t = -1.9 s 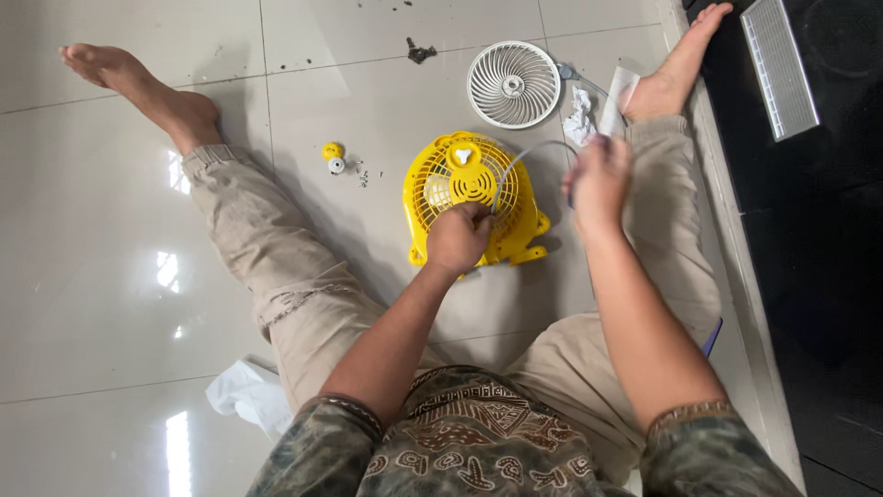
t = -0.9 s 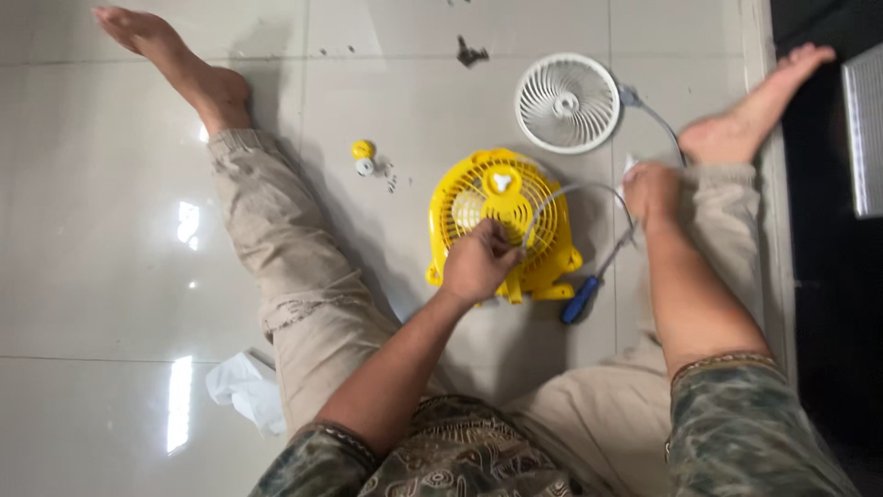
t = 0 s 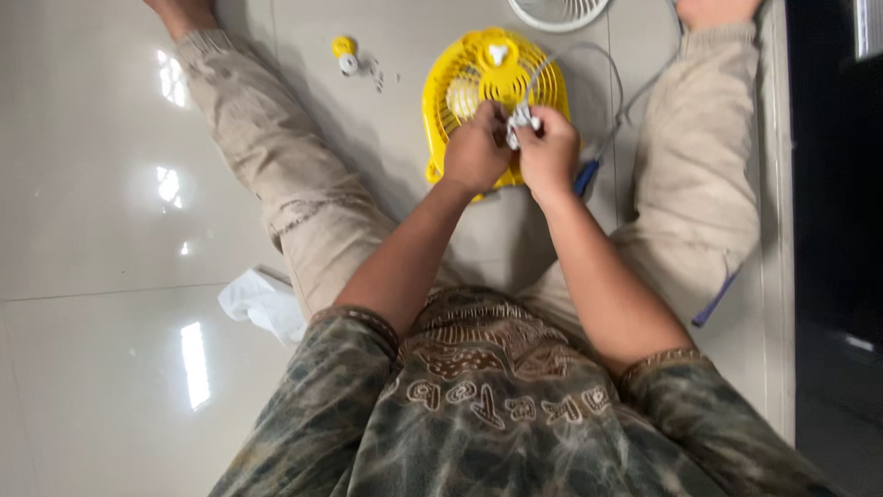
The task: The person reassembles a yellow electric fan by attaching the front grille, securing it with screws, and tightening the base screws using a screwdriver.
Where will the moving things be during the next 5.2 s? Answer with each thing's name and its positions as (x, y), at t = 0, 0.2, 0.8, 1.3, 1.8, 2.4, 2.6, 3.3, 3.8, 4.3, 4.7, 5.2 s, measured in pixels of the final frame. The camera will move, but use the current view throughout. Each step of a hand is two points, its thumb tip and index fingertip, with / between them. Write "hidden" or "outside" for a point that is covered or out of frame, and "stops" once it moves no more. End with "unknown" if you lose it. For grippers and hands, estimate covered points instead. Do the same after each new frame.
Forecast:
yellow electric fan: (494, 99) (494, 99) (494, 99) (494, 99) (494, 99) (494, 99) (494, 99) (494, 99) (497, 115) (492, 120) stops
blue-handled screwdriver: (592, 166) (592, 166) (592, 166) (592, 166) (592, 166) (592, 166) (592, 166) (592, 166) (584, 175) (604, 177) (543, 227) (528, 225)
crumpled white tissue: (521, 124) (521, 121) (660, 24) (576, 73) (673, 14) outside stops
grey power cord with plug: (607, 58) (616, 64) (635, 53) (647, 28) outside outside stops
left hand: (513, 146)/(502, 120) (516, 135)/(502, 112) (514, 144)/(500, 118) (543, 132)/(533, 139) (508, 116)/(508, 124) outside (491, 29)/(555, 32) (428, 68)/(521, 44) (492, 167)/(471, 90) (391, 133)/(383, 118) (358, 119)/(355, 111) (397, 155)/(397, 151)
right hand: (520, 125)/(524, 114) (517, 118)/(520, 109) (659, 26)/(659, 23) (595, 64)/(596, 55) (680, 1)/outside (690, 73)/(743, 35) (548, 140)/(589, 59) (548, 107)/(586, 53) (569, 188)/(582, 201) (592, 196)/(592, 202) (545, 247)/(552, 238) (533, 244)/(539, 238)

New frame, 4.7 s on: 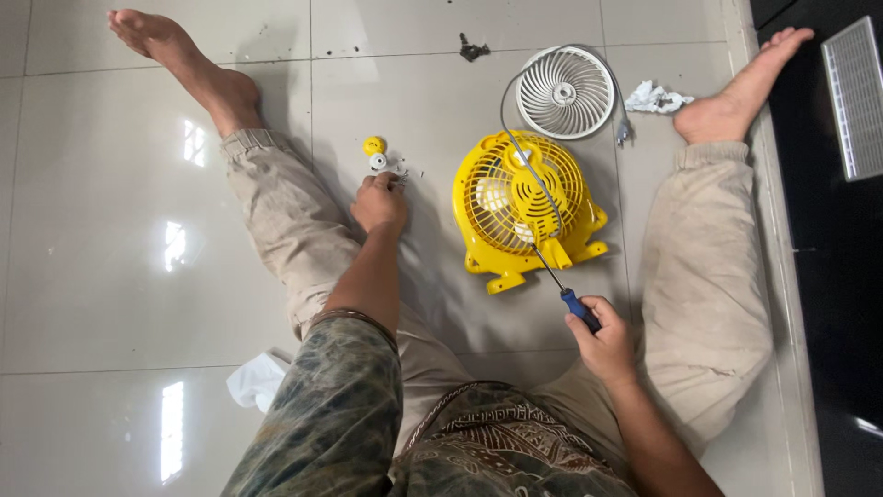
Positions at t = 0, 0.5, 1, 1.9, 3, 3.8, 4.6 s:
blue-handled screwdriver: (568, 297) (558, 292) (548, 307) (551, 314) (553, 314) (575, 299) (576, 290)
small metal screw: hidden hidden (474, 277) (472, 279) (475, 282) (515, 252) (513, 247)
left hand: (398, 187)/(396, 180) (431, 221)/(431, 217) (465, 276)/(462, 254) (465, 277)/(466, 259) (470, 284)/(473, 267) (474, 271)/(476, 268) (492, 279)/(493, 270)
right hand: (569, 317)/(575, 308) (558, 313)/(564, 307) (541, 315)/(551, 301) (542, 315)/(551, 301) (542, 318)/(550, 303) (567, 304)/(573, 300) (565, 300)/(568, 297)

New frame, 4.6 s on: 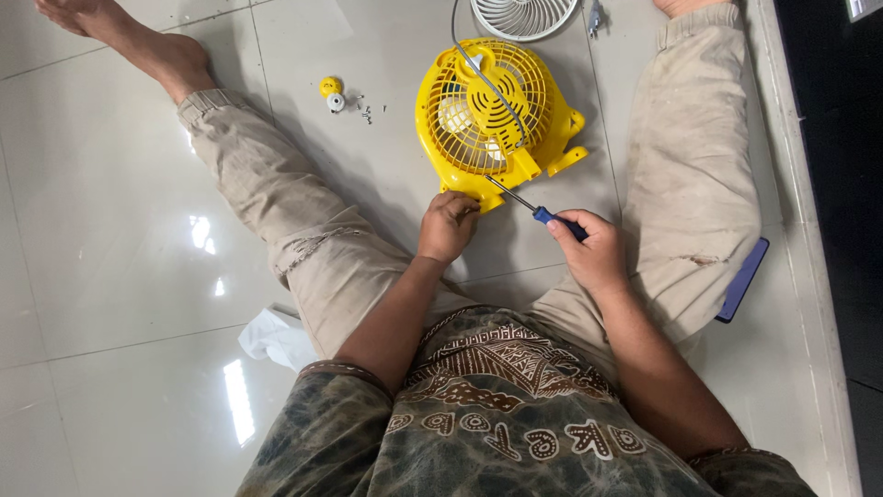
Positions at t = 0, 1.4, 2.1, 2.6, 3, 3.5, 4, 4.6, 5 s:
yellow electric fan: (491, 117) (489, 114) (489, 108) (490, 117) (493, 115) (488, 111) (471, 110) stops
blue-handled screwdriver: (542, 214) (578, 204) (584, 159) (582, 164) (590, 168) (599, 158) (509, 193) (470, 199) hidden
left hand: (476, 215)/(475, 206) (470, 216)/(461, 202) (454, 197)/(454, 202) (451, 194)/(447, 198) (457, 196)/(450, 199) (461, 209)/(441, 195) (471, 211)/(459, 193) stops
right hand: (551, 223)/(555, 220) (563, 207)/(576, 200) (556, 166)/(560, 178) (552, 171)/(557, 177) (569, 168)/(576, 182) (591, 166)/(589, 171) (527, 202)/(527, 186) (490, 203)/(485, 194) (477, 203)/(472, 193)

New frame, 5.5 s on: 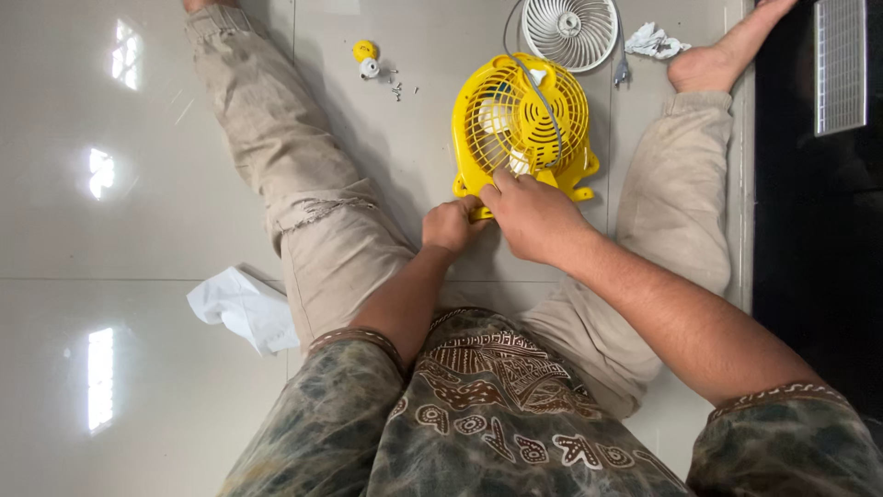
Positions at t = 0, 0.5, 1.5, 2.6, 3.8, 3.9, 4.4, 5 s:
right hand: (510, 220)/(501, 202) (514, 228)/(514, 214) (504, 232)/(506, 218) (511, 237)/(510, 215) (509, 230)/(514, 211) (511, 231)/(510, 212) (500, 226)/(514, 216) (508, 233)/(508, 227)

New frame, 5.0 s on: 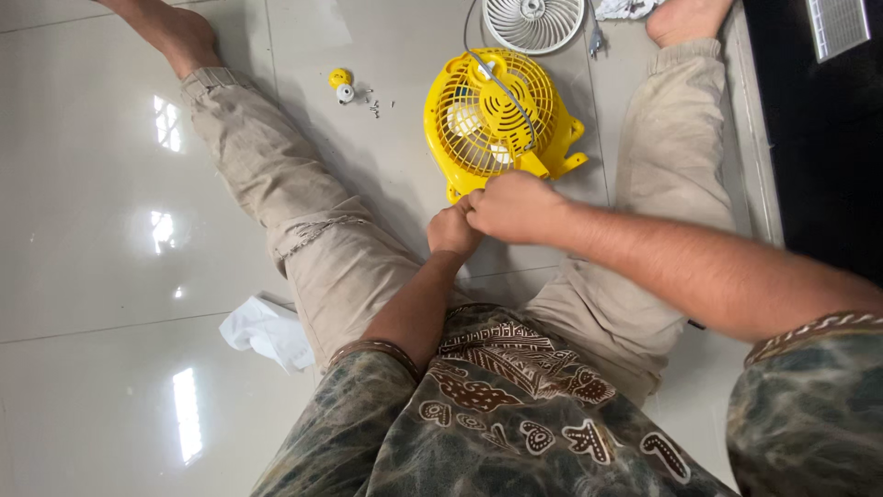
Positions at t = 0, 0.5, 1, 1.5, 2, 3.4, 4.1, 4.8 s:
yellow electric fan: (498, 121) (499, 123) (499, 122) (490, 124) (475, 133) (483, 147) stops
blue-handled screwdriver: hidden hidden hidden hidden (481, 99) (576, 181) stops
left hand: (483, 216)/(475, 208) (482, 213)/(474, 211) (483, 218)/(476, 209) (483, 217)/(476, 212) (491, 224)/(478, 212) (497, 150)/(473, 89) (504, 150)/(495, 109) (507, 127)/(469, 77)
right hand: (488, 217)/(488, 211) (493, 217)/(493, 215) (494, 218)/(494, 213) (499, 220)/(503, 221) (533, 119)/(516, 105) (564, 187)/(564, 180) (558, 188)/(562, 174) (557, 185)/(558, 183)

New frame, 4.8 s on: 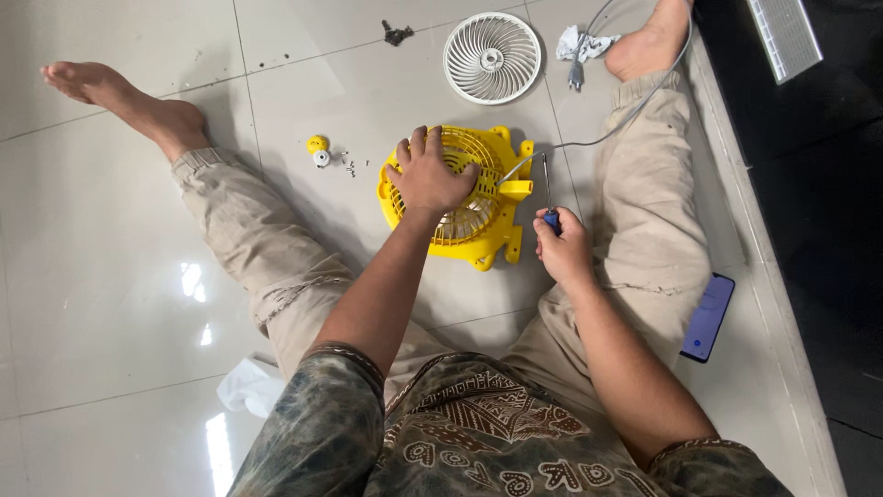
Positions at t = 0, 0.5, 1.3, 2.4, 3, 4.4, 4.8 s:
blue-handled screwdriver: (550, 215) (574, 190) (487, 138) (560, 218) (567, 248) (525, 264) (547, 256)
left hand: (475, 173)/(433, 129) (480, 188)/(437, 128) (483, 212)/(436, 134) (366, 203)/(365, 207) (346, 185)/(342, 185) (496, 253)/(501, 261) (483, 251)/(493, 265)
right hand: (535, 221)/(536, 218) (554, 184)/(555, 189) (478, 159)/(504, 129) (539, 211)/(540, 214) (545, 246)/(548, 251) (504, 263)/(507, 258) (528, 245)/(532, 244)

